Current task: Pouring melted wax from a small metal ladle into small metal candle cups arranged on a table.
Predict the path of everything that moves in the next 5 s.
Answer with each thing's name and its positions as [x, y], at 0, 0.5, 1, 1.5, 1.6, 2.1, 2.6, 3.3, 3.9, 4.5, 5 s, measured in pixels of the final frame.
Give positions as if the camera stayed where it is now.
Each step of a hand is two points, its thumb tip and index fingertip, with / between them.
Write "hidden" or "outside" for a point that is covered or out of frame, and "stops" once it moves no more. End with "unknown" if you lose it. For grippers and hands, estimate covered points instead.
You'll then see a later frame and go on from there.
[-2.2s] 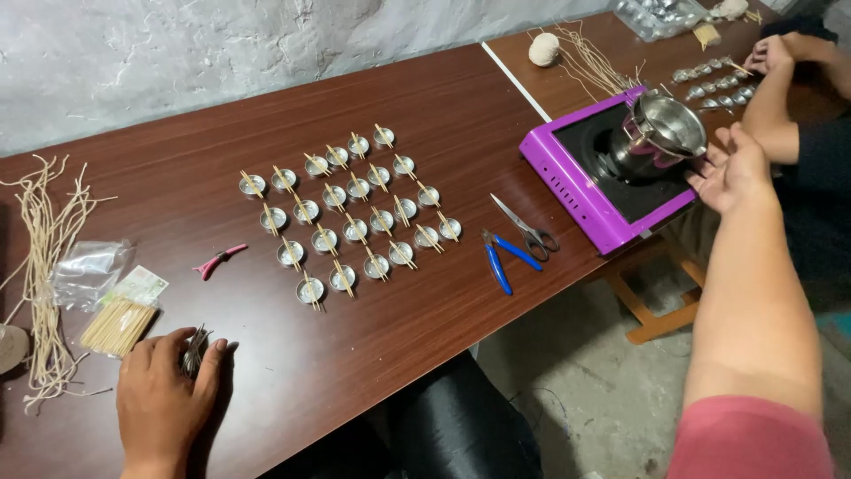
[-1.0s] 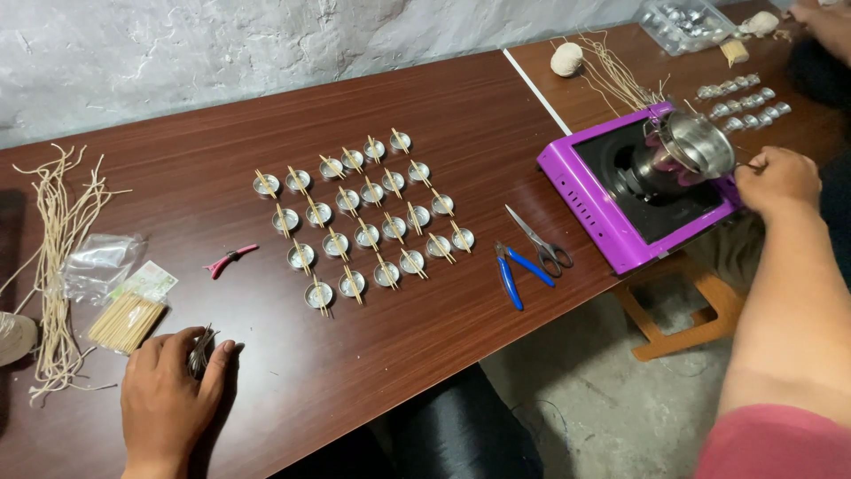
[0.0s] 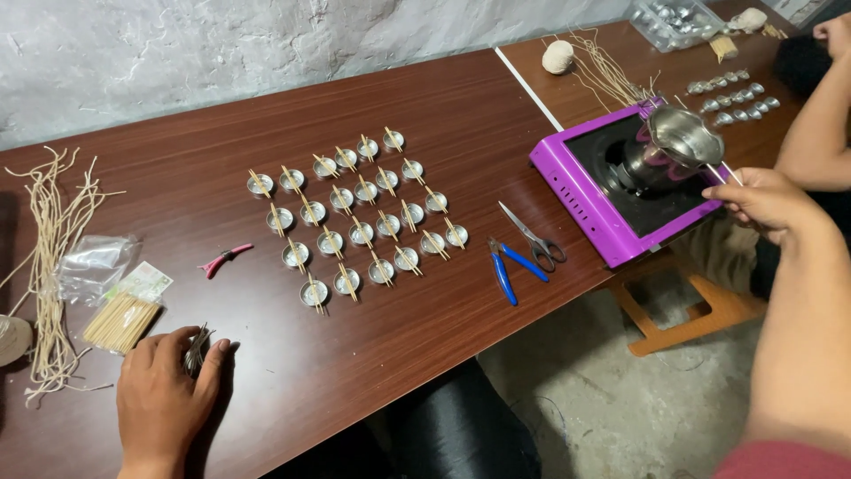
small steel ladle with wire handle: [685, 138] [699, 128] [713, 118] [661, 83] [622, 79] [465, 95] [437, 108] stops
right hand: [704, 191]/[734, 193] [710, 182]/[741, 190] [717, 176]/[745, 183] [690, 134]/[707, 142] [661, 133]/[684, 143] [481, 139]/[486, 141] [445, 155]/[447, 148] [450, 160]/[454, 149] stops

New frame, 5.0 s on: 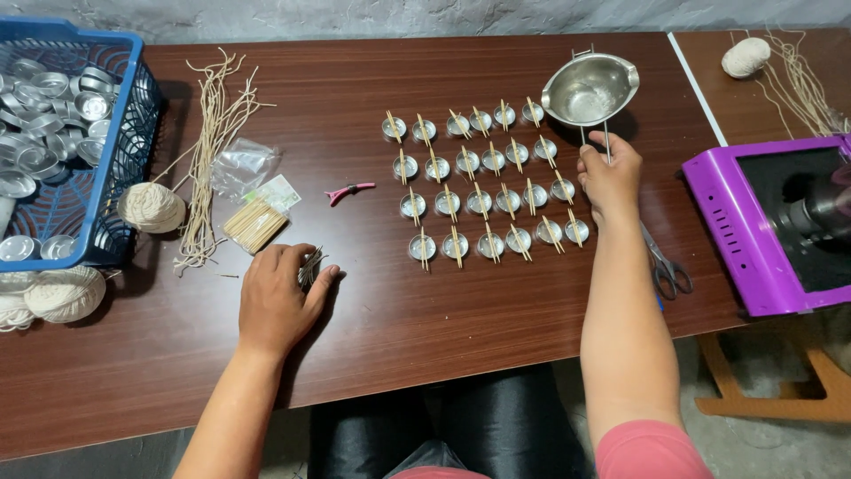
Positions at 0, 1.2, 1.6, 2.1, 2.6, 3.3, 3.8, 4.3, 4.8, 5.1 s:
small steel ladle with wire handle: [590, 90] [588, 89] [586, 89] [586, 88] [587, 88] [586, 88] [585, 87] [587, 86] [577, 83] [572, 83]

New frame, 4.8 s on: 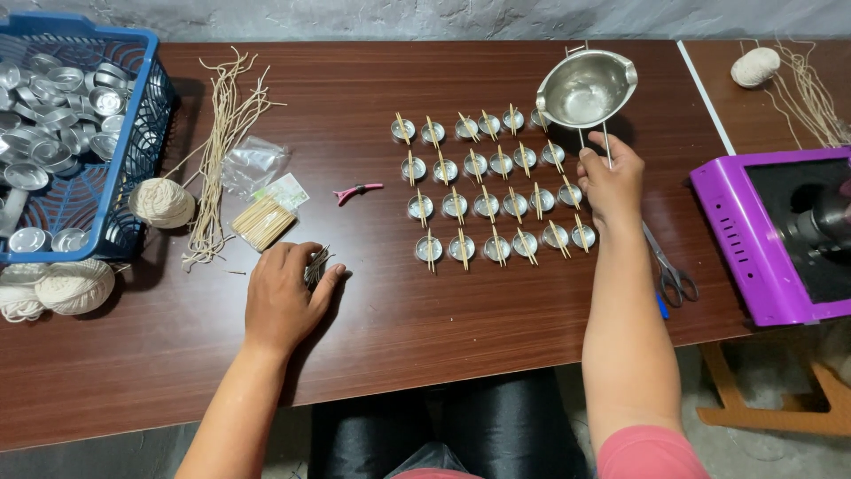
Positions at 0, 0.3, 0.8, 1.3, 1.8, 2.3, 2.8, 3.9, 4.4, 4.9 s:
small steel ladle with wire handle: [586, 89] [581, 88] [577, 89] [572, 89] [571, 90] [571, 89] [572, 90] [571, 70] [559, 80] [552, 83]
right hand: [585, 152]/[592, 135] [579, 152]/[585, 135] [575, 153]/[582, 135] [573, 153]/[579, 135] [572, 154]/[577, 135] [571, 154]/[576, 135] [572, 153]/[577, 135] [576, 132]/[582, 115] [558, 143]/[565, 126] [554, 151]/[559, 132]

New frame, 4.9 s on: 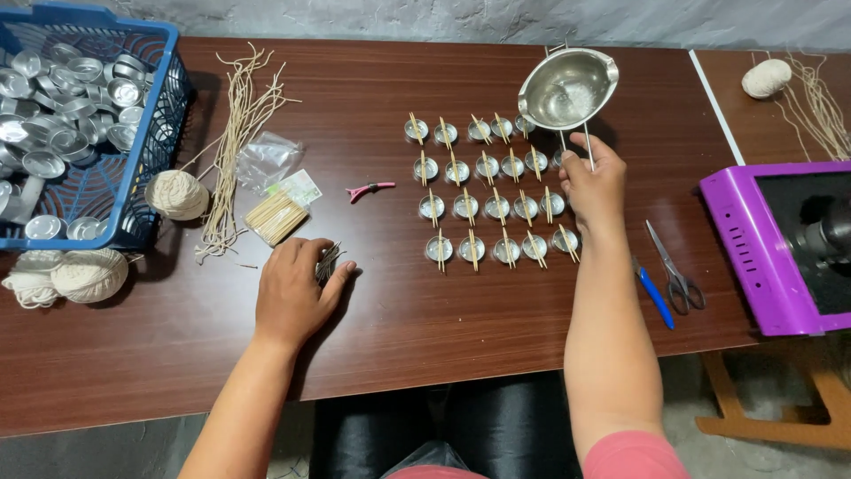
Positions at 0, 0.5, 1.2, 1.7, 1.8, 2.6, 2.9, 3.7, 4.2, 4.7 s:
small steel ladle with wire handle: [568, 89] [563, 91] [562, 92] [559, 93] [559, 93] [560, 93] [561, 93] [540, 94] [530, 96] [531, 96]
right hand: [567, 156]/[573, 137] [564, 157]/[569, 138] [563, 159]/[568, 139] [560, 159]/[566, 139] [560, 159]/[566, 140] [561, 159]/[566, 140] [561, 159]/[566, 140] [546, 160]/[551, 141] [537, 163]/[540, 143] [539, 163]/[540, 144]

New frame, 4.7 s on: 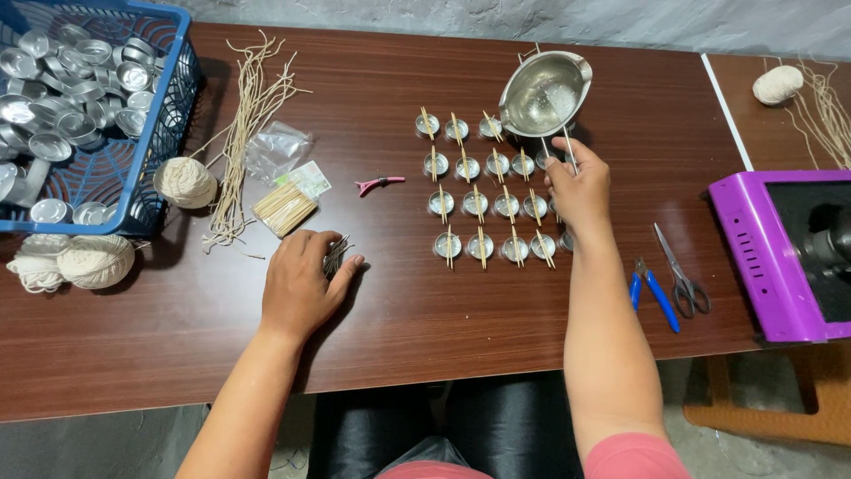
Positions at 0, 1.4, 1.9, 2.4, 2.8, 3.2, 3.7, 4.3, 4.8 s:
small steel ladle with wire handle: [545, 94] [534, 75] [523, 86] [513, 89] stops
right hand: [550, 163]/[552, 143] [545, 140]/[548, 121] [530, 154]/[533, 134] [524, 158]/[526, 137] stops

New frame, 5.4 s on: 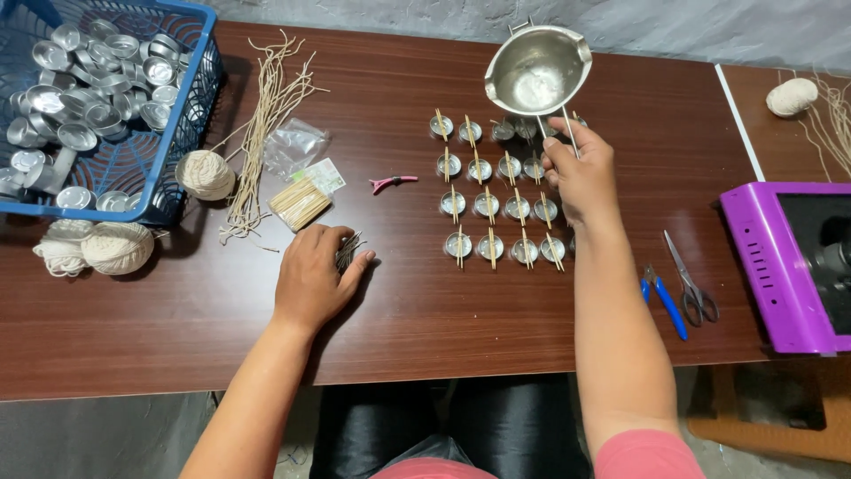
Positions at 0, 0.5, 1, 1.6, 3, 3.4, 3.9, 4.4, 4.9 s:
small steel ladle with wire handle: [537, 72] [507, 76] [494, 83] [491, 86] [485, 88] [485, 87] [488, 88] [512, 76] [447, 95]
right hand: [550, 141]/[552, 121] [516, 141]/[519, 121] [506, 150]/[508, 130] [504, 153]/[505, 131] [501, 157]/[500, 135] [501, 156]/[501, 135] [503, 156]/[501, 134] [526, 141]/[525, 125] [468, 176]/[461, 153]

